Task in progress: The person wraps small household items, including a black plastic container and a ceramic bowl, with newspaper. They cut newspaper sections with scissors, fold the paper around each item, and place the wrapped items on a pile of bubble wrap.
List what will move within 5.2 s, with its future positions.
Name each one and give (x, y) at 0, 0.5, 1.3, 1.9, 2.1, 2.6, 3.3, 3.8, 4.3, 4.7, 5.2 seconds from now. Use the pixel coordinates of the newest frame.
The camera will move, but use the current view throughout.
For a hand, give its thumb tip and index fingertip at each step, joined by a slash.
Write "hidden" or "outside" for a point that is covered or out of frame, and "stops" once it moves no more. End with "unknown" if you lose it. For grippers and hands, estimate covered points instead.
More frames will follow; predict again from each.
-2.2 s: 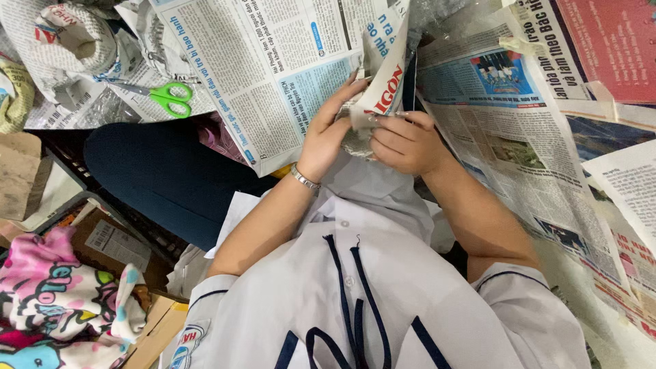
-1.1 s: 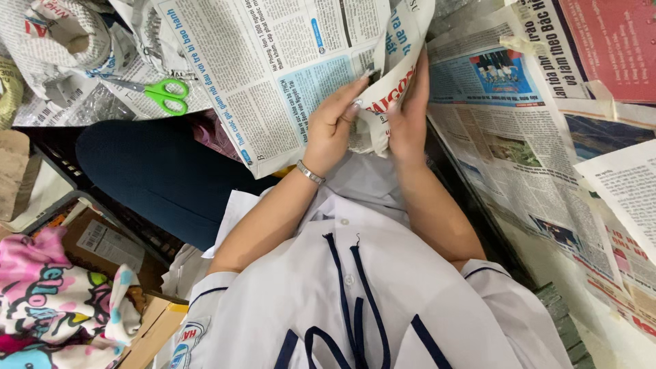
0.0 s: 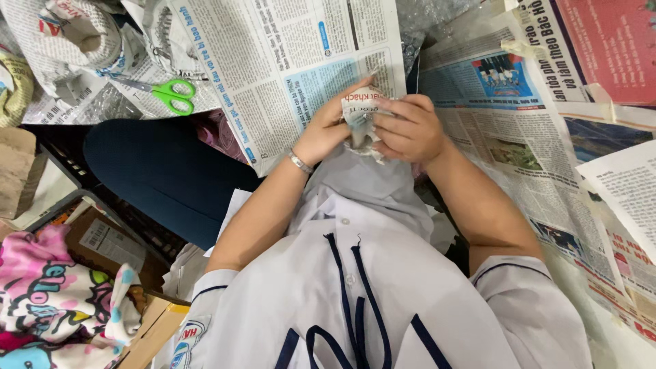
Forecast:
small bowl wrapped in newspaper: (365, 123) (366, 158) (335, 161) (351, 180) (350, 171) (345, 156) (352, 162) (353, 160) (337, 166) (327, 184) (291, 176)
left hand: (352, 126)/(369, 80) (355, 178)/(375, 116) (283, 143)/(310, 154) (316, 150)/(326, 166) (314, 141)/(325, 160) (301, 129)/(313, 157) (332, 135)/(332, 163) (326, 132)/(335, 158) (289, 142)/(329, 104) (319, 150)/(344, 146) (267, 158)/(287, 135)
right hand: (372, 140)/(378, 130) (409, 137)/(396, 160) (402, 122)/(367, 112) (388, 150)/(370, 166) (377, 154)/(360, 154) (391, 159)/(356, 140) (370, 123)/(357, 133) (370, 119)/(360, 127) (352, 191)/(368, 179) (331, 214)/(350, 208) (300, 197)/(266, 165)

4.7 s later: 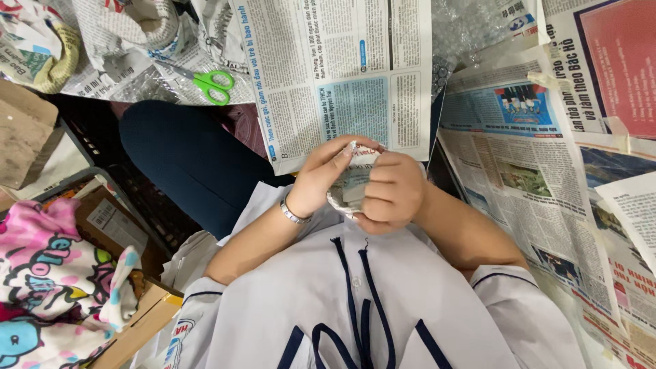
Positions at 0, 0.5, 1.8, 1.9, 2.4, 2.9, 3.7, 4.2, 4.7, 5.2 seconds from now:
small bowl wrapped in newspaper: (353, 180) (320, 167) (316, 143) (305, 143) (297, 135) (261, 97) outside outside stops
newspaper sheet with blue panels: (338, 64) (338, 64) (338, 64) (338, 64) (338, 64) (338, 64) (338, 64) outside (327, 30) (358, 21)
left hand: (350, 147)/(373, 147) (298, 147)/(319, 130) (273, 135)/(279, 90) (254, 136)/(254, 82) (262, 141)/(237, 69) (220, 113)/(227, 64) (238, 96)/(277, 78) (245, 93)/(271, 91) (238, 103)/(261, 103) (138, 145)/(158, 138)
right hand: (353, 209)/(373, 205) (327, 188)/(306, 150) (311, 163)/(326, 95) (305, 193)/(301, 100) (297, 166)/(278, 116) (256, 131)/(229, 75) outside outside (402, 96)/(458, 56) (444, 88)/(448, 83)

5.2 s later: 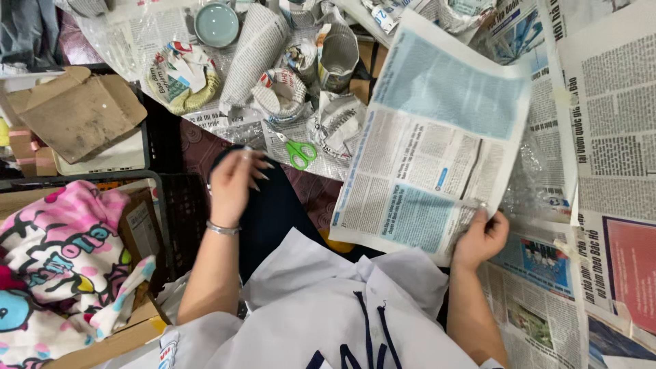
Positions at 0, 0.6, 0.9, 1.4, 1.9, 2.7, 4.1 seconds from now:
newspaper sheet with blue panels: (436, 138) (461, 144) (457, 150) (462, 158) (503, 181) (477, 193) (436, 164)
green-handled scissors: (294, 149) (297, 143) (301, 143) (298, 141) (298, 141) (294, 140) (293, 132)
left hand: (249, 152)/(262, 154) (315, 174)/(303, 139) (316, 174)/(302, 144) (316, 173)/(302, 141) (298, 163)/(303, 149) (315, 183)/(301, 150) (320, 186)/(309, 146)
right hand: (483, 211)/(487, 209) (506, 224)/(522, 214) (498, 230)/(500, 223) (503, 240)/(505, 241) (488, 253)/(493, 251) (492, 268)/(497, 257) (483, 238)/(481, 236)

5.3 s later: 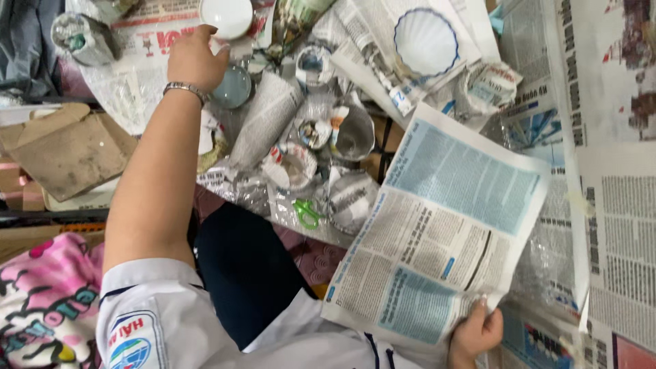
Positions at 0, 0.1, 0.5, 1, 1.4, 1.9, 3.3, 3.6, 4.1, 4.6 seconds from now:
newspaper sheet with blue panels: (443, 220) (445, 218) (453, 218) (452, 223) (449, 217) (466, 243) (496, 342) (507, 359) (507, 359) (513, 365)
black glossy container: hidden hidden outside outside outside (408, 232) outside outside (463, 367) (455, 360)
left hand: (227, 50)/(212, 31) (226, 36)/(214, 10) (240, 7)/outside outside/(243, 1) outside (378, 260)/(387, 247) outside outside outside outside
right hand: (481, 301)/(475, 307) (482, 300)/(475, 300) (483, 292)/(482, 288) (484, 292)/(481, 290) (485, 292)/(474, 303) (503, 342)/(494, 344) outside outside outside outside

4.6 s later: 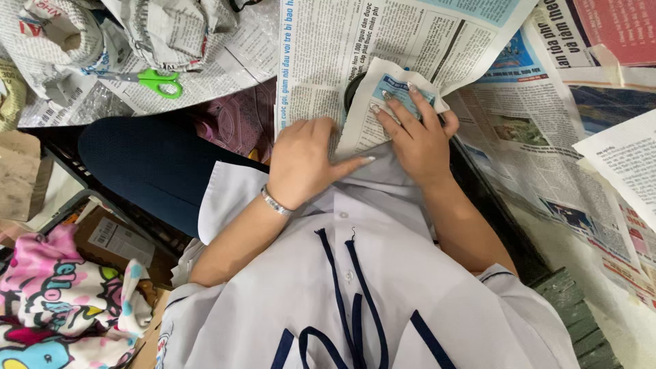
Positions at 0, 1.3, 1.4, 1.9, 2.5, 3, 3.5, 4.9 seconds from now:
newspaper sheet with blue panels: (400, 36) (399, 35) (400, 35) (391, 37) (382, 39) (374, 35) (377, 35) (383, 27)
left hand: (359, 163)/(328, 139) (375, 145)/(377, 110) (374, 145)/(377, 109) (358, 147)/(371, 115) (318, 167)/(329, 148) (351, 172)/(365, 159) (361, 143)/(376, 121) (335, 115)/(332, 95)
right hand: (395, 127)/(381, 113) (450, 95)/(458, 89) (451, 92)/(461, 87) (377, 147)/(380, 112) (355, 147)/(352, 120) (370, 126)/(376, 110) (388, 129)/(397, 113) (357, 139)/(348, 120)

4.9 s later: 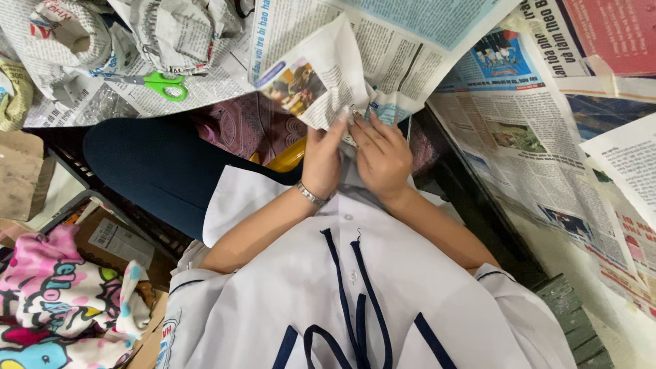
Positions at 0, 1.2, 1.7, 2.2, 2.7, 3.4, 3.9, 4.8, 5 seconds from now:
newspaper sheet with blue panels: (390, 36) (409, 53) (382, 53) (373, 59) (379, 54) (357, 54) (358, 44) (379, 63) (385, 64)
black glossy container: hidden hidden (342, 125) (346, 125) (362, 114) (243, 2) hidden hidden hidden
left hand: (339, 119)/(337, 100) (332, 131)/(337, 117) (309, 124)/(338, 112) (308, 111)/(325, 100) (240, 90)/(248, 78) (228, 22)/(227, 15) outside (164, 73)/(137, 80) (175, 75)/(142, 72)
right hand: (360, 143)/(352, 124) (411, 135)/(405, 116) (415, 123)/(464, 103) (365, 137)/(367, 105) (376, 126)/(371, 98) (358, 124)/(358, 82) (360, 127)/(356, 96) (463, 97)/(476, 95) (455, 97)/(446, 89)

